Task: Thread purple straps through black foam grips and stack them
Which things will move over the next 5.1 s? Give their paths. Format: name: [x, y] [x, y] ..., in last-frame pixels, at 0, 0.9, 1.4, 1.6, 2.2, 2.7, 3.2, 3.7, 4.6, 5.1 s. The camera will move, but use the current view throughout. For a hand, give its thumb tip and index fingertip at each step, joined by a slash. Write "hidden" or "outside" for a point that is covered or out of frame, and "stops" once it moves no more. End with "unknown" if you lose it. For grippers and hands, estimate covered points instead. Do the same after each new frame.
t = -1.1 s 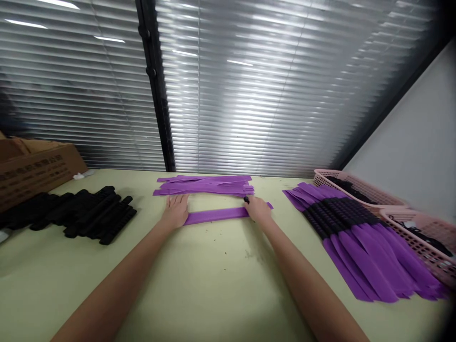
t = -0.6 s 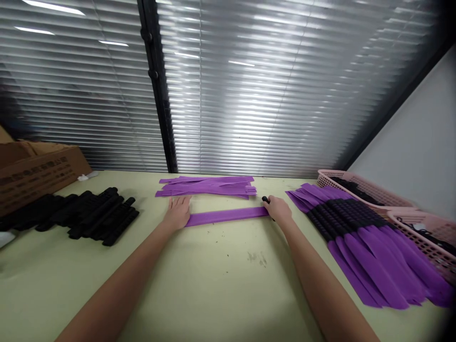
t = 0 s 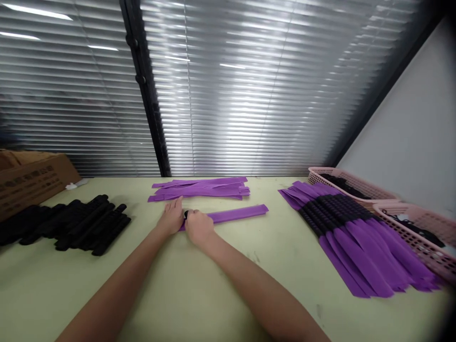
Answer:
black ribbed foam grip: [186, 217] [275, 208] [270, 211] [270, 212] [270, 212] [269, 212] [272, 212] [270, 214] [235, 210] [229, 215]
left hand: [182, 210]/[182, 197] [175, 200]/[176, 194] [167, 211]/[165, 215] [164, 210]/[165, 216] [167, 207]/[164, 210] [169, 207]/[163, 208] [167, 204]/[162, 208] [167, 203]/[160, 205] [166, 232]/[178, 223] [201, 227]/[203, 208]
right hand: [188, 220]/[190, 219] [271, 200]/[272, 203] [264, 205]/[266, 207] [263, 206]/[266, 207] [264, 207]/[267, 209] [269, 215]/[266, 211] [271, 217]/[267, 210] [271, 218]/[267, 210] [241, 217]/[231, 201] [231, 221]/[224, 207]

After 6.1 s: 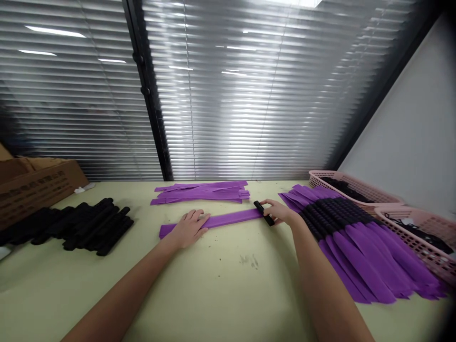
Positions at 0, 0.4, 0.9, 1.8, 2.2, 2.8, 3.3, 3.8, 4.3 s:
bundle of purple straps: [214, 220] [215, 220] [215, 221] [213, 216] [212, 215] [209, 212] [209, 213] [212, 220] [212, 222]
black ribbed foam grip: [264, 213] [277, 205] [278, 205] [278, 204] [278, 204] [278, 205] [278, 205] [274, 192] [239, 208]
left hand: [207, 228]/[210, 215] [204, 228]/[206, 221] [199, 227]/[203, 225] [197, 223]/[204, 217] [196, 220]/[206, 212] [199, 214]/[203, 209] [199, 213]/[203, 213] [200, 218]/[207, 216] [208, 228]/[206, 219]
right hand: [264, 215]/[259, 206] [280, 208]/[277, 201] [280, 208]/[280, 202] [280, 208]/[280, 201] [280, 208]/[280, 201] [280, 208]/[279, 201] [279, 208]/[280, 201] [275, 194]/[274, 186] [241, 214]/[237, 210]

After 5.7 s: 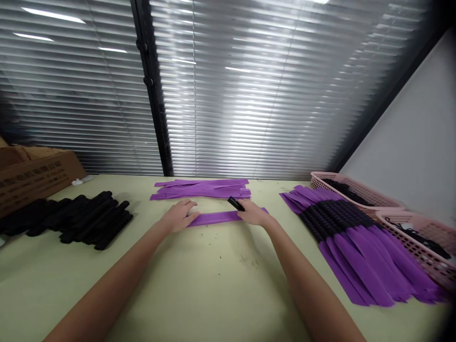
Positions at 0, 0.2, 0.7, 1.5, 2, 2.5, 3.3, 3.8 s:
bundle of purple straps: [215, 218] [216, 218] [222, 216] [229, 215] [216, 218] stops
black ribbed foam grip: [237, 205] [228, 211] [200, 211] [234, 207] [253, 204] [264, 209] [268, 212] [267, 208]
right hand: [240, 212]/[237, 211] [222, 215]/[223, 206] [200, 215]/[203, 212] [210, 209]/[208, 208] [254, 205]/[254, 204] [261, 204]/[263, 204] [263, 202]/[265, 207] [262, 198]/[264, 201]

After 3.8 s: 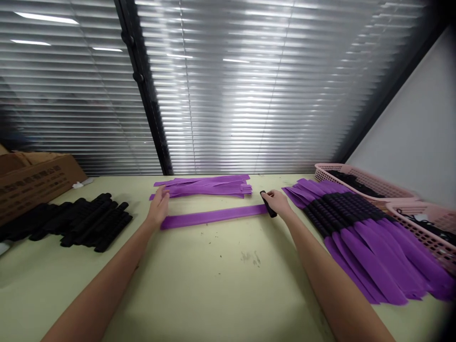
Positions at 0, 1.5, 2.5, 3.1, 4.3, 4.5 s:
black ribbed foam grip: [269, 203] [217, 201] [250, 203] [198, 208] hidden hidden
left hand: [169, 192]/[166, 184] [176, 206]/[179, 191] [172, 199]/[173, 191] [164, 198]/[165, 192] [156, 195]/[162, 194] [150, 195]/[160, 194]
right hand: [263, 193]/[265, 197] [217, 202]/[220, 203] [246, 199]/[250, 201] [199, 210]/[202, 208] [170, 213]/[171, 210] [166, 214]/[169, 211]

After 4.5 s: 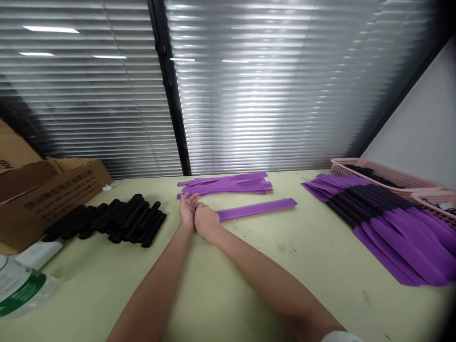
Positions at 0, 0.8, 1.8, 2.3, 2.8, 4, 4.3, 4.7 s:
left hand: [181, 194]/[189, 193] [210, 204]/[212, 204] [213, 207]/[212, 211] [220, 213]/[211, 214] [224, 213]/[222, 209] unknown
right hand: [199, 211]/[199, 209] [236, 258]/[231, 237] [258, 210]/[255, 208] [258, 209]/[256, 206] [255, 209]/[254, 206] [254, 211]/[253, 207] [254, 211]/[253, 208] [257, 210]/[258, 204]

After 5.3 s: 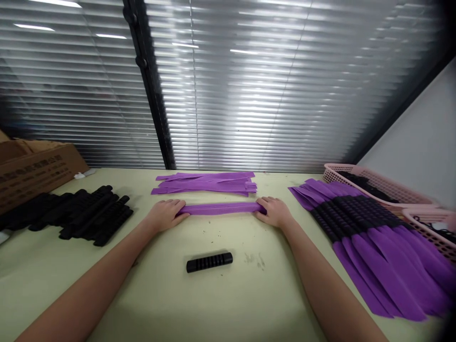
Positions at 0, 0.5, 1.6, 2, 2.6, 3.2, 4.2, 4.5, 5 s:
bundle of purple straps: [219, 208] [217, 207] [218, 203] [219, 204] [217, 201] [217, 202] [211, 203] [214, 202] [219, 202]
black ribbed foam grip: [209, 261] [209, 261] [209, 261] [209, 261] [209, 261] [209, 261] [209, 261] [208, 262] [203, 249]
left hand: [188, 213]/[183, 210] [171, 211]/[175, 206] [171, 205]/[171, 198] [167, 199]/[169, 198] [167, 200]/[168, 196] [168, 203]/[171, 199] [169, 203]/[173, 197] [169, 203]/[174, 196] [175, 205]/[178, 198]
right hand: [254, 212]/[256, 205] [262, 211]/[258, 204] [269, 204]/[268, 199] [272, 197]/[270, 200] [263, 200]/[264, 201] [265, 201]/[265, 203] [233, 210]/[231, 200] [209, 279]/[208, 258] [206, 256]/[205, 250]

